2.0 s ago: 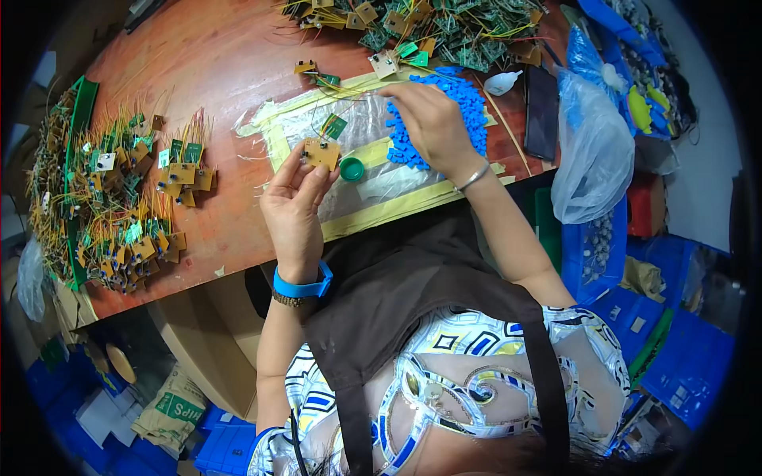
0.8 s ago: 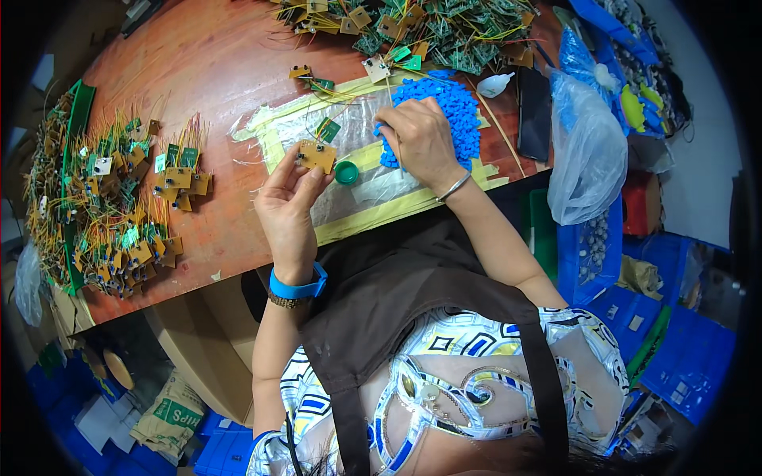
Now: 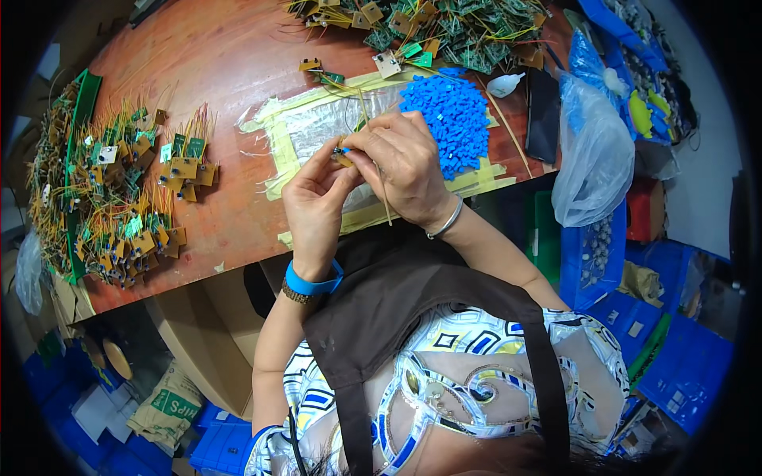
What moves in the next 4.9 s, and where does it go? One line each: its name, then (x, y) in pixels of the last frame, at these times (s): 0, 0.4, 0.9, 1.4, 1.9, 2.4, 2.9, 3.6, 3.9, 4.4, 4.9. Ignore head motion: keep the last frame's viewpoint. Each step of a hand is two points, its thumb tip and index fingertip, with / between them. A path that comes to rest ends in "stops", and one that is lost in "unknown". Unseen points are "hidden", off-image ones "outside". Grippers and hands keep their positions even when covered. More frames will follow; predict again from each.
thin wooden applicator stick: (376, 161) (379, 163) (376, 171) (394, 165) (398, 174) (393, 174) (416, 192) (397, 180) (384, 165) (380, 172) (435, 90)
brown circuit board with wires: (344, 156) (349, 161) (343, 161) (177, 167) stops
brown circuit board with wires: (311, 65) (311, 65) (311, 65) (311, 65) (311, 65) (311, 85) (293, 132) (315, 140) (331, 141) (331, 142) (290, 139)
left hand: (356, 168)/(341, 135) (358, 172)/(349, 139) (343, 163)/(343, 140) (160, 171)/(163, 156) (303, 75)/(305, 55) (318, 79)/(311, 57) (292, 130)/(284, 116) (314, 148)/(303, 128) (330, 155)/(317, 129) (330, 156)/(317, 128) (290, 152)/(276, 129)
right hand: (358, 153)/(356, 143) (358, 155)/(358, 145) (355, 157)/(350, 145) (371, 157)/(361, 142) (373, 158)/(362, 144) (369, 165)/(361, 153) (388, 174)/(364, 167) (396, 164)/(368, 174) (376, 148)/(350, 158) (354, 164)/(348, 161) (421, 116)/(413, 112)

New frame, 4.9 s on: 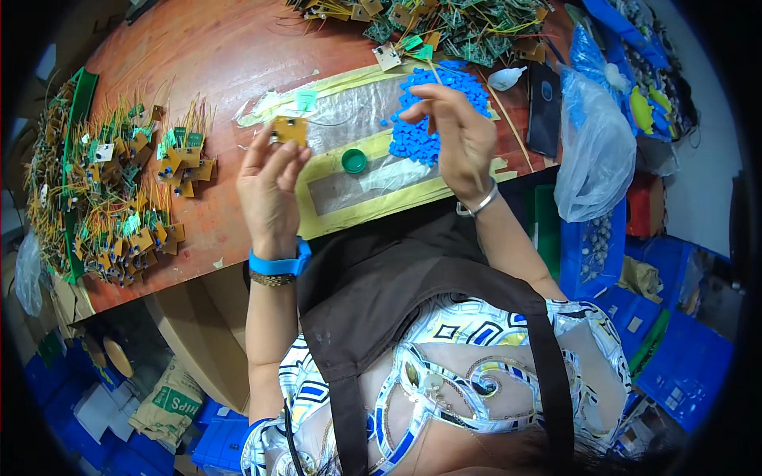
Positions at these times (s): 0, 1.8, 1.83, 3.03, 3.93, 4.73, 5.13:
thin wooden applicator stick: (438, 81) (382, 149) (383, 150) (369, 155) (405, 146) hidden hidden
brown circuit board with wires: (289, 131) (348, 147) (348, 147) (164, 159) hidden hidden hidden
small stack of wired circuit boards: (185, 161) (185, 161) (185, 161) (185, 161) (149, 125) (143, 128) (143, 128)
left hand: (290, 144)/(275, 121) (355, 152)/(345, 128) (356, 153)/(346, 128) (158, 164)/(156, 153) (188, 132)/(178, 106) outside outside
right hand: (424, 108)/(416, 103) (360, 142)/(351, 129) (360, 142)/(352, 129) (341, 145)/(327, 126) (380, 137)/(376, 118) (337, 48)/outside (328, 29)/outside

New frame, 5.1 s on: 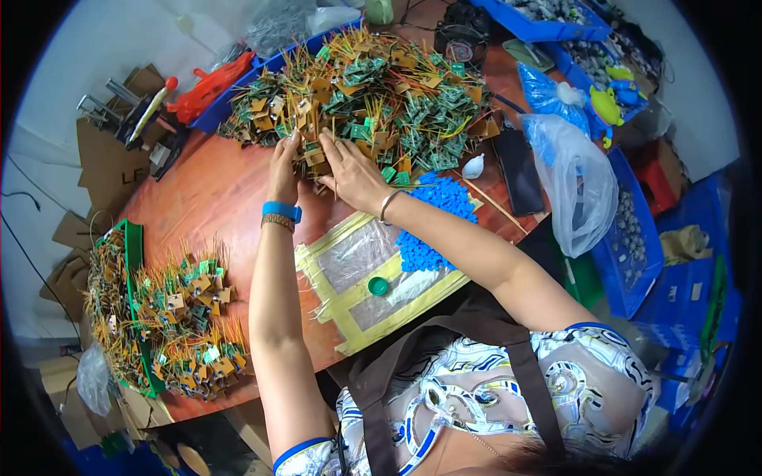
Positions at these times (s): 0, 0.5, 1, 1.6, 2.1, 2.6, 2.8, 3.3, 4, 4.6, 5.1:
bunch of wired circuit boards: (312, 157) (307, 203) (319, 202) (330, 196) stops
left hand: (293, 135)/(301, 135) (287, 178)/(300, 174) (291, 185)/(279, 175) (341, 209)/(342, 192) (370, 145)/(343, 131) (381, 139)/(348, 127) (398, 136)/(347, 125) (450, 154)/(415, 94) (447, 149)/(409, 94) (448, 145)/(408, 88) (446, 139)/(404, 82)
right hand: (324, 180)/(328, 132) (322, 217)/(319, 172) (342, 212)/(334, 170) (366, 193)/(353, 153) (390, 170)/(384, 137) (431, 116)/(439, 90) (472, 57)/(482, 52) (447, 66)/(476, 65) (434, 73)/(459, 76) (436, 75)/(463, 77) (431, 68)/(458, 76)

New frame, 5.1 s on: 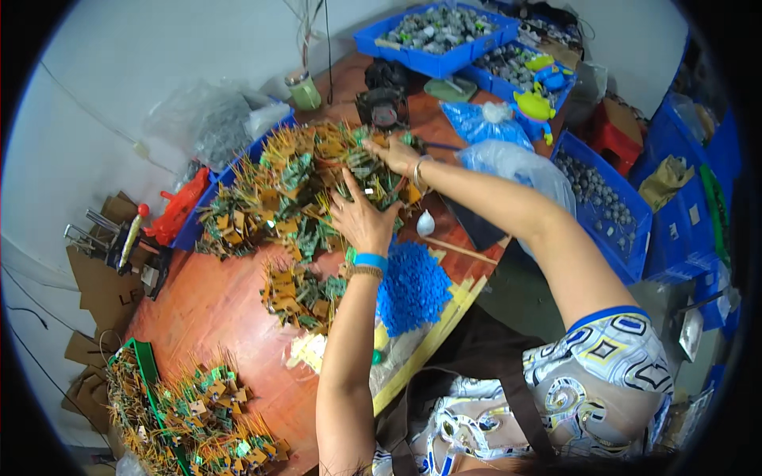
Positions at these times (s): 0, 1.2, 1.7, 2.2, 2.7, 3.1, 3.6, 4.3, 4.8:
thin wooden applicator stick: hidden hidden hidden hidden hidden hidden hidden (322, 174) (351, 284)
brown circuit board with wires: hidden hidden hidden (390, 135) (301, 288) (292, 364) (302, 361) (302, 372) (308, 394)
left hand: (395, 206)/(341, 168) (272, 275)/(222, 265) (310, 263)/(282, 240) (294, 271)/(262, 252) (305, 299)/(280, 275) (285, 367)/(273, 353) (297, 362)/(285, 348) (296, 376)/(286, 363) (301, 399)/(296, 390)
right hand: (363, 144)/(393, 139) (277, 246)/(304, 215) (410, 168)/(417, 155) (394, 133)/(398, 123) (333, 235)/(323, 219) (391, 167)/(376, 143) (398, 172)/(383, 147) (312, 191)/(297, 185) (318, 297)/(300, 289)

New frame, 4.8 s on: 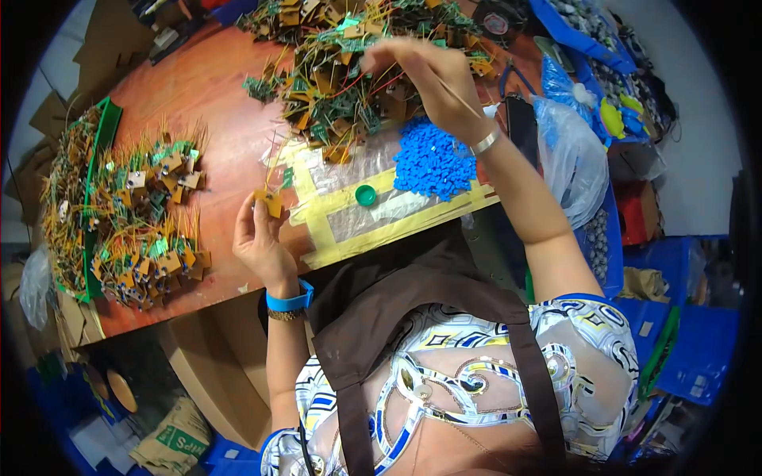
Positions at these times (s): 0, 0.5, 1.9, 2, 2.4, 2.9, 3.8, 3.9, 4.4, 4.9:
thin wooden applicator stick: (441, 81) (407, 203) (419, 133) (418, 157) (404, 162) (409, 161) (376, 204) stops
brown circuit board with wires: (269, 202) (305, 201) (336, 197) (338, 197) (339, 196) (338, 196) (345, 196) stops
left hand: (259, 203)/(258, 192) (292, 203)/(288, 190) (335, 212)/(319, 190) (337, 212)/(321, 190) (340, 212)/(324, 189) (339, 211)/(323, 189) (355, 209)/(340, 184) (355, 210)/(339, 185) (361, 211)/(349, 186) (351, 204)/(350, 186)
right hand: (408, 63)/(372, 59) (393, 187)/(382, 202) (411, 154)/(406, 150) (404, 156)/(403, 149) (396, 159)/(396, 153) (398, 160)/(398, 150) (360, 197)/(353, 184) stops

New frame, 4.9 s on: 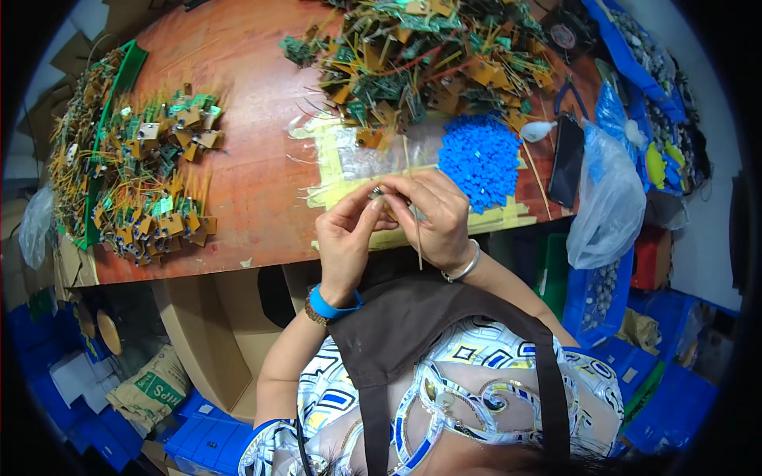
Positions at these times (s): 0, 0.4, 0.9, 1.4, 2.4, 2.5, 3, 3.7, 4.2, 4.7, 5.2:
thin wooden applicator stick: (413, 206) (430, 202) (444, 206) (461, 206) (444, 208) (436, 210) (435, 212) (440, 185) (443, 171) (421, 209) (426, 205)
brown circuit board with wires: (381, 196) (292, 203) (276, 208) stops
brown circuit board with wires: hidden hidden hidden (255, 75) (346, 146) (350, 165) (378, 189) (376, 190) (380, 192) (388, 196) (394, 199)
small cluster of wired circuit boards: (299, 50) (299, 50) (294, 49) (264, 71) (360, 150) stops
small blue button cap: (377, 192) (327, 197) (268, 205) stops
left hand: (382, 201)/(384, 179) (278, 200)/(282, 188) (305, 52)/(276, 50) (266, 72)/(263, 62) (338, 148)/(333, 129) (339, 165)/(335, 146) (375, 200)/(364, 171) (373, 203)/(364, 172) (378, 204)/(369, 173) (395, 207)/(389, 176) (398, 208)/(395, 179)
right hand: (395, 195)/(392, 180) (407, 191)/(406, 175) (423, 190)/(422, 178) (442, 191)/(442, 180) (440, 192)/(417, 198) (426, 191)/(412, 199) (448, 193)/(405, 204) (451, 192)/(437, 190) (438, 170)/(436, 161) (404, 196)/(401, 180) (405, 195)/(406, 181)

